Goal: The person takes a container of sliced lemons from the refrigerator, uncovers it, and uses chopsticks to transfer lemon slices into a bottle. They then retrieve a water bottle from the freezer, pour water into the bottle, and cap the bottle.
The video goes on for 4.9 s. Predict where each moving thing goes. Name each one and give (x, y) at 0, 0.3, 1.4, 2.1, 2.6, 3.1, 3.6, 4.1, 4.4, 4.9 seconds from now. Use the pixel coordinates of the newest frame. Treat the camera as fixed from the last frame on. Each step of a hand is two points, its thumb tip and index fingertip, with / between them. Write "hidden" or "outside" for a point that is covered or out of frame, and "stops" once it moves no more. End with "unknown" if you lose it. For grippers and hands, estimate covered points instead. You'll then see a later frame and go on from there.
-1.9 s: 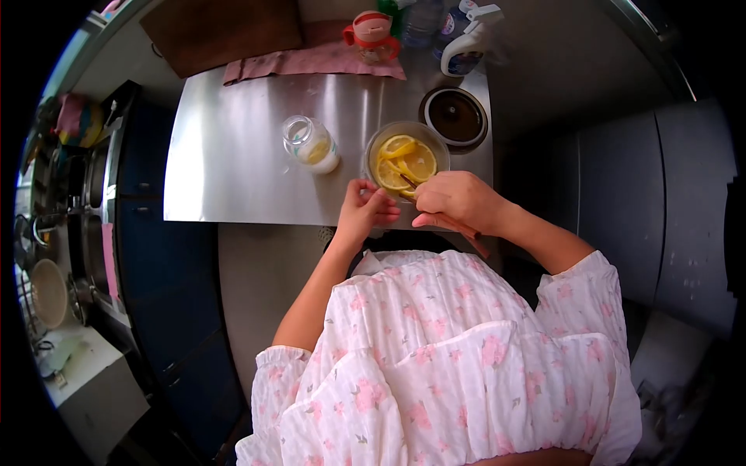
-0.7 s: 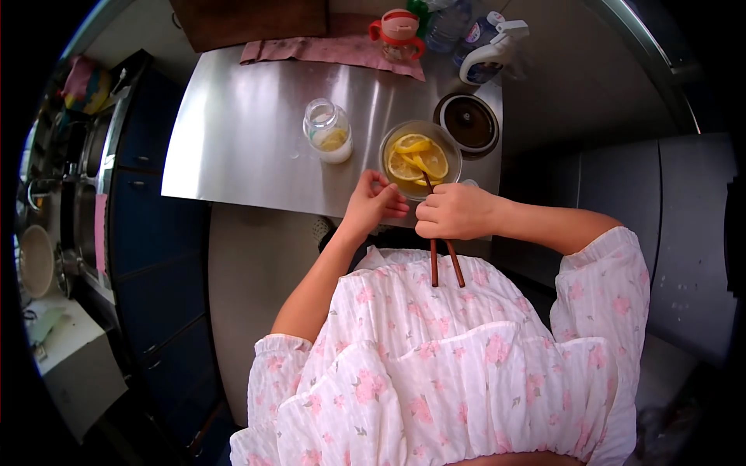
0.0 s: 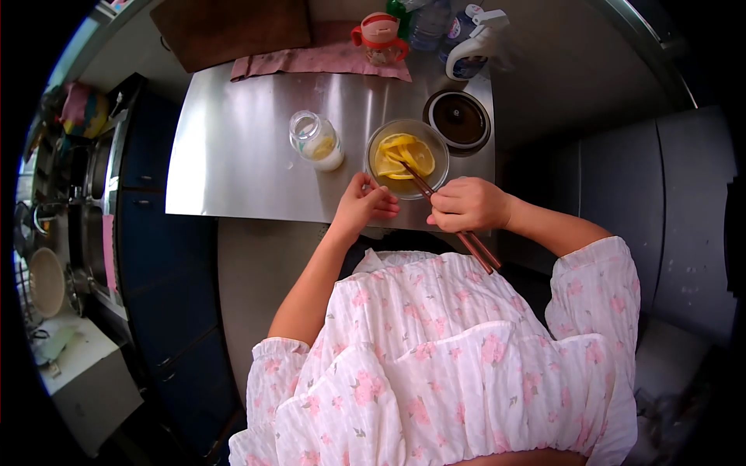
pair of brown wooden chopsticks: (450, 218) (441, 220) (447, 215) (494, 180) (450, 165) (458, 125) (461, 154) (471, 127) (484, 132) (473, 139)
right hand: (436, 222)/(445, 218) (426, 222)/(436, 215) (433, 220)/(445, 213) (489, 166)/(485, 170) (435, 157)/(440, 154) (451, 109)/(449, 119) (444, 145)/(450, 144) (462, 116)/(461, 121) (472, 117)/(471, 126) (483, 121)/(472, 131)

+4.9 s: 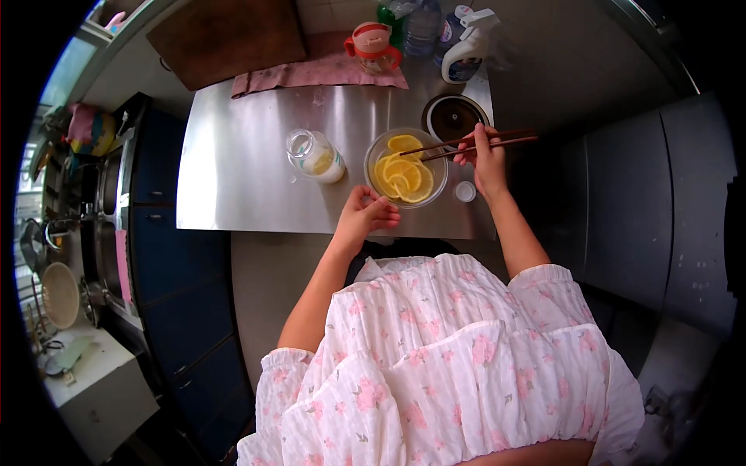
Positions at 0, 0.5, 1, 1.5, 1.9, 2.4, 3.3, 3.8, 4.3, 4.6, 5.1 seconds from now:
pair of brown wooden chopsticks: (471, 144) (472, 173) (474, 169) (472, 153) (465, 179) (441, 192) (470, 119) (459, 146) (461, 166) (458, 176) (468, 188)
right hand: (479, 126)/(469, 137) (472, 162)/(466, 159) (464, 158)/(464, 158) (469, 134)/(463, 145) (470, 168)/(461, 172) (433, 187)/(436, 182) (456, 103)/(455, 115) (440, 138)/(443, 142) (443, 162)/(446, 162) (442, 167)/(447, 164) (448, 185)/(453, 181)

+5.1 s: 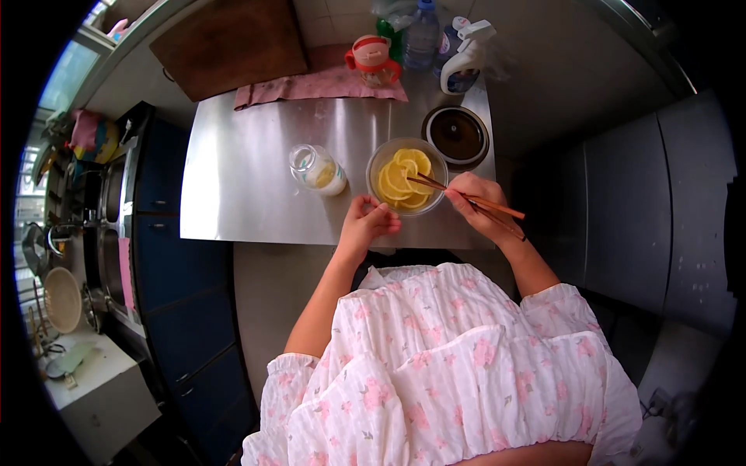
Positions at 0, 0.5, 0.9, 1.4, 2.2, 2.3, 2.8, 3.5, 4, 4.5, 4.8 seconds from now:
pair of brown wooden chopsticks: (466, 199) (490, 171) (492, 166) (479, 144) (472, 138) stops
small clear wide-mouth bottle: (318, 169) (318, 169) (318, 169) (318, 169) (318, 169) (318, 169) (256, 168) (245, 178) (243, 154) stops
left hand: (384, 204)/(379, 205) (384, 202)/(379, 203) (383, 203)/(380, 204) (379, 208)/(378, 209) (331, 191)/(295, 187) (332, 180)/(289, 167) (275, 177)/(237, 154) (263, 197)/(228, 173) (330, 241)/(327, 240) (576, 379)/(582, 371) (588, 424)/(595, 426)
right hand: (447, 196)/(451, 192) (488, 156)/(481, 163) (493, 149)/(485, 157) (458, 132)/(462, 142) (466, 166)/(467, 162) (470, 177)/(468, 171) (481, 186)/(477, 181) (472, 326)/(472, 321) (504, 429)/(501, 426) (561, 448)/(559, 442) (564, 452)/(562, 445)

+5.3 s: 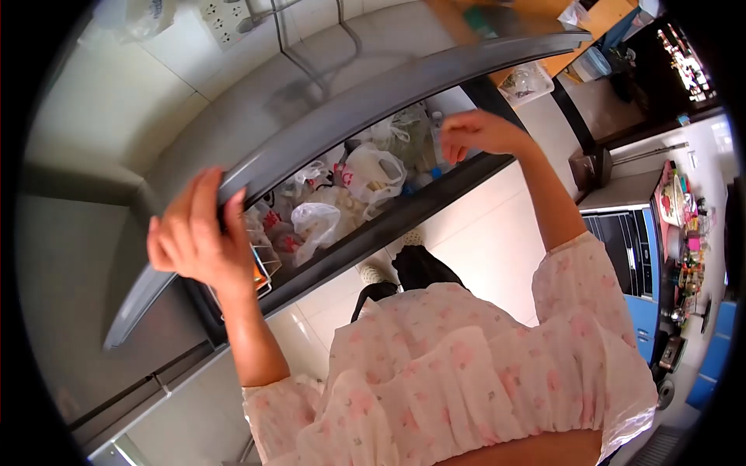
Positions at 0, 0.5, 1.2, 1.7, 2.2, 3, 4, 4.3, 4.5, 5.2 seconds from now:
gray chest freezer lid: (326, 116) (312, 41) (317, 41) (328, 137) (293, 200) stops
plastic water bottle with blue label: (420, 183) (420, 183) (416, 174) (500, 254) (438, 416) outside outside outside outside outside
blue bottle cap: (436, 172) (436, 172) (478, 192) (540, 225) (446, 397) outside outside outside outside outside
left hand: (242, 185)/(210, 170) (136, 116)/(116, 108) (133, 115)/(115, 104) (317, 266)/(316, 252) (413, 399)/(369, 375) outside outside outside outside outside
right hand: (446, 136)/(447, 144) (440, 147)/(437, 147) (426, 176)/(424, 166) (528, 245)/(534, 228) (439, 411)/(440, 410) outside outside outside outside outside

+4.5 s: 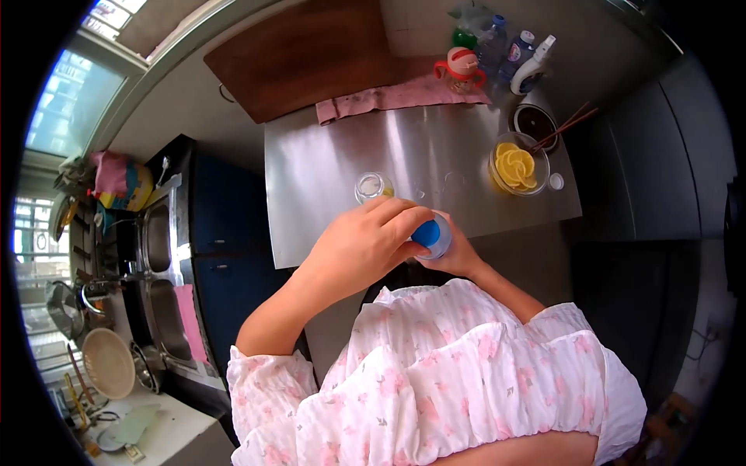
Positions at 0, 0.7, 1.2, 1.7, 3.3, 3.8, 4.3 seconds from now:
plastic water bottle with blue label: (432, 235) (430, 221) (438, 201) (443, 192) (455, 178) stops
blue bottle cap: (425, 233) (369, 162) (302, 201) (290, 208) (286, 226) stops
left hand: (423, 251)/(432, 218) (367, 171)/(369, 166) (292, 195)/(308, 194) (281, 204)/(296, 202) (279, 222)/(292, 219) stops
right hand: (419, 260)/(426, 214) (415, 240)/(441, 206) (429, 224)/(449, 188) (456, 214)/(461, 179) (483, 201)/(483, 162) (488, 198)/(486, 158) (492, 195)/(489, 156)

